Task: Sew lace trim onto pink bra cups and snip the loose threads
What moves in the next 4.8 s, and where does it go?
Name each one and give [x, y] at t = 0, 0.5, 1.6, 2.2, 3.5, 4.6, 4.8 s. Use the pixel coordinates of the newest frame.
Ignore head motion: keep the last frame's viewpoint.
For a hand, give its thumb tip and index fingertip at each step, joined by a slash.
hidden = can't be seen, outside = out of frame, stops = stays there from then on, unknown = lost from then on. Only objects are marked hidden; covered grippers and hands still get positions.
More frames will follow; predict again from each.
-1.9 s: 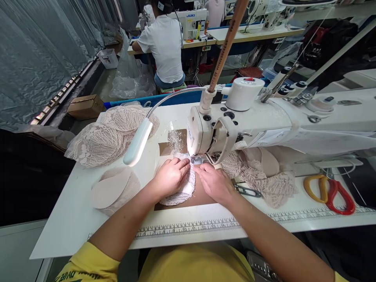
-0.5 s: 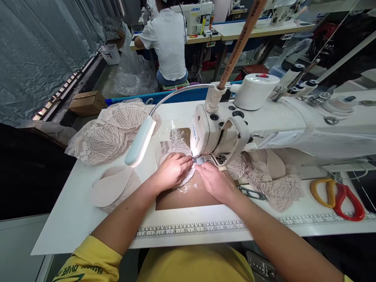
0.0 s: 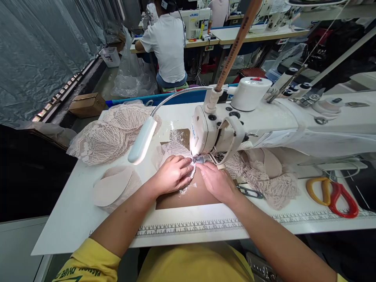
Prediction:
pink bra cup with lace trim: [175, 163] [175, 161] [174, 161] [174, 159] [172, 157] [158, 149] [158, 152]
left hand: [192, 177]/[195, 168] [191, 176]/[195, 169] [189, 184]/[191, 173] [189, 176]/[189, 176] [187, 173]/[193, 171] [170, 156]/[172, 149] [156, 162]/[152, 154]
right hand: [203, 171]/[195, 164] [203, 172]/[194, 167] [204, 172]/[196, 165] [198, 175]/[195, 178] [203, 176]/[193, 172] stops

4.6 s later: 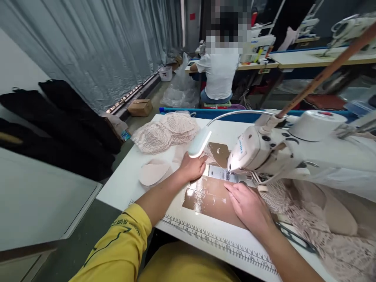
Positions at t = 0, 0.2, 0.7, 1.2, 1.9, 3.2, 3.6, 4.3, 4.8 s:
pink bra cup with lace trim: [155, 173] [155, 173] [181, 210] [213, 202] [214, 207] [209, 196] [208, 197] [207, 195] [208, 191]
left hand: [205, 164]/[207, 159] [192, 165]/[190, 157] [180, 193]/[179, 188] [214, 174]/[217, 174] [224, 191]/[226, 186] [225, 192]/[227, 188] [224, 189]/[227, 187] [221, 187]/[229, 187] [222, 185]/[230, 185]
right hand: [233, 192]/[224, 184] [233, 193]/[224, 185] [234, 193]/[227, 186] [229, 198]/[231, 204] [230, 194]/[227, 185] [240, 191]/[228, 185] [237, 191]/[227, 186] [238, 192]/[226, 183] [237, 191]/[226, 181]

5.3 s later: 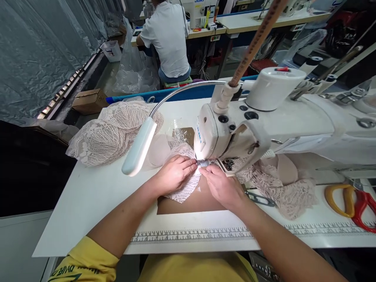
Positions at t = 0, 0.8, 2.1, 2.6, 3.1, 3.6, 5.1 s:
pink bra cup with lace trim: [183, 175] [180, 167] [180, 163] [180, 161] [180, 159] [179, 156] [182, 169]
left hand: [193, 174]/[200, 167] [195, 186]/[200, 176] [192, 183]/[194, 179] [195, 180]/[200, 171] [196, 179]/[199, 169] [194, 177]/[201, 171] [185, 190]/[189, 189]
right hand: [210, 176]/[198, 169] [210, 176]/[198, 169] [208, 187]/[198, 186] [207, 191]/[199, 191] [208, 189]/[200, 189] [211, 179]/[200, 173] [209, 177]/[198, 173]

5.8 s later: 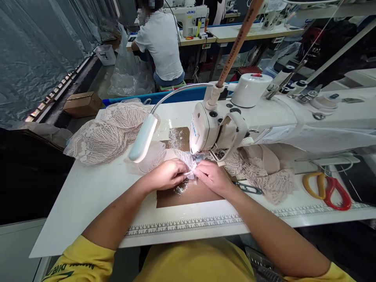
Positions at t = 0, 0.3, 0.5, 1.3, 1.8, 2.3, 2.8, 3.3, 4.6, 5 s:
pink bra cup with lace trim: [179, 163] [179, 162] [180, 163] [179, 159] [176, 156] [173, 151] [174, 149] [164, 155] stops
bundle of pink lace and cup pieces: hidden hidden hidden hidden [303, 181] [303, 181] [303, 181] [303, 183] hidden [281, 173]
left hand: [190, 179]/[184, 180] [189, 169]/[178, 177] [191, 175]/[190, 178] [190, 173]/[193, 165] [186, 170]/[193, 161] [181, 162]/[188, 155] [182, 163]/[185, 154] [176, 166]/[177, 157] unknown
right hand: [195, 171]/[196, 178] [195, 172]/[193, 175] [198, 177]/[198, 182] [200, 178]/[195, 176] [199, 177]/[194, 175] [196, 175]/[190, 167] [197, 177]/[191, 168] [288, 195]/[279, 172] unknown

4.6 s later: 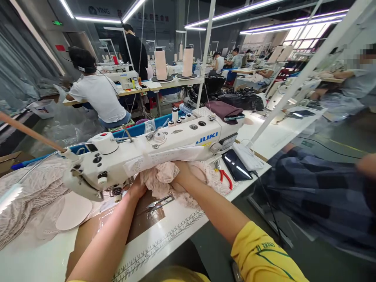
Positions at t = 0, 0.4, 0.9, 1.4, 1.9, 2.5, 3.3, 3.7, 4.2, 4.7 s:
pink bra cup with lace trim: [74, 210] [74, 210] [74, 210] [74, 210] [74, 210] [70, 271] [82, 268] [80, 262] [81, 265] [81, 268]
small metal thread snips: [159, 205] [159, 205] [159, 205] [159, 205] [149, 210] [145, 219] [110, 216] [109, 219] stops
bundle of pink lace and cup pieces: hidden [184, 183] [188, 187] [190, 188] [194, 187] stops

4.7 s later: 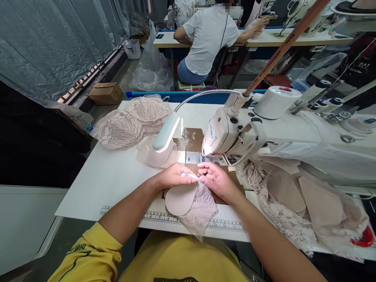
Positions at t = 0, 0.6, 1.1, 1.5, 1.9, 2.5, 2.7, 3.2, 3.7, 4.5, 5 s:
pink bra cup with lace trim: [157, 153] [157, 153] [162, 157] [169, 181] [174, 186] [172, 190] [178, 195] [179, 197] [179, 193] [180, 200] [185, 199]
pink bra cup with lace trim: [189, 202] [198, 208] [199, 208] [221, 217] [219, 220] stops
small metal thread snips: [203, 174] [205, 180] [204, 188] [208, 188] [205, 177] [202, 179] [203, 175] [206, 173] [202, 175] [200, 177] [204, 175]
left hand: [197, 183]/[197, 184] [186, 179]/[189, 168] [171, 154]/[169, 146] [177, 161]/[174, 161] [186, 166]/[183, 165] [178, 173]/[178, 168] [187, 179]/[187, 174] [196, 180]/[191, 179] [195, 173]/[193, 175] [198, 182]/[189, 184] [196, 177]/[192, 182]
right hand: [199, 177]/[196, 170] [196, 181]/[198, 186] [201, 185]/[192, 184] [205, 189]/[202, 192] [196, 179]/[193, 178] [195, 180]/[197, 184] [194, 177]/[194, 177] [200, 174]/[196, 172] [201, 177]/[198, 172] [197, 178]/[194, 177] [198, 178]/[202, 177]

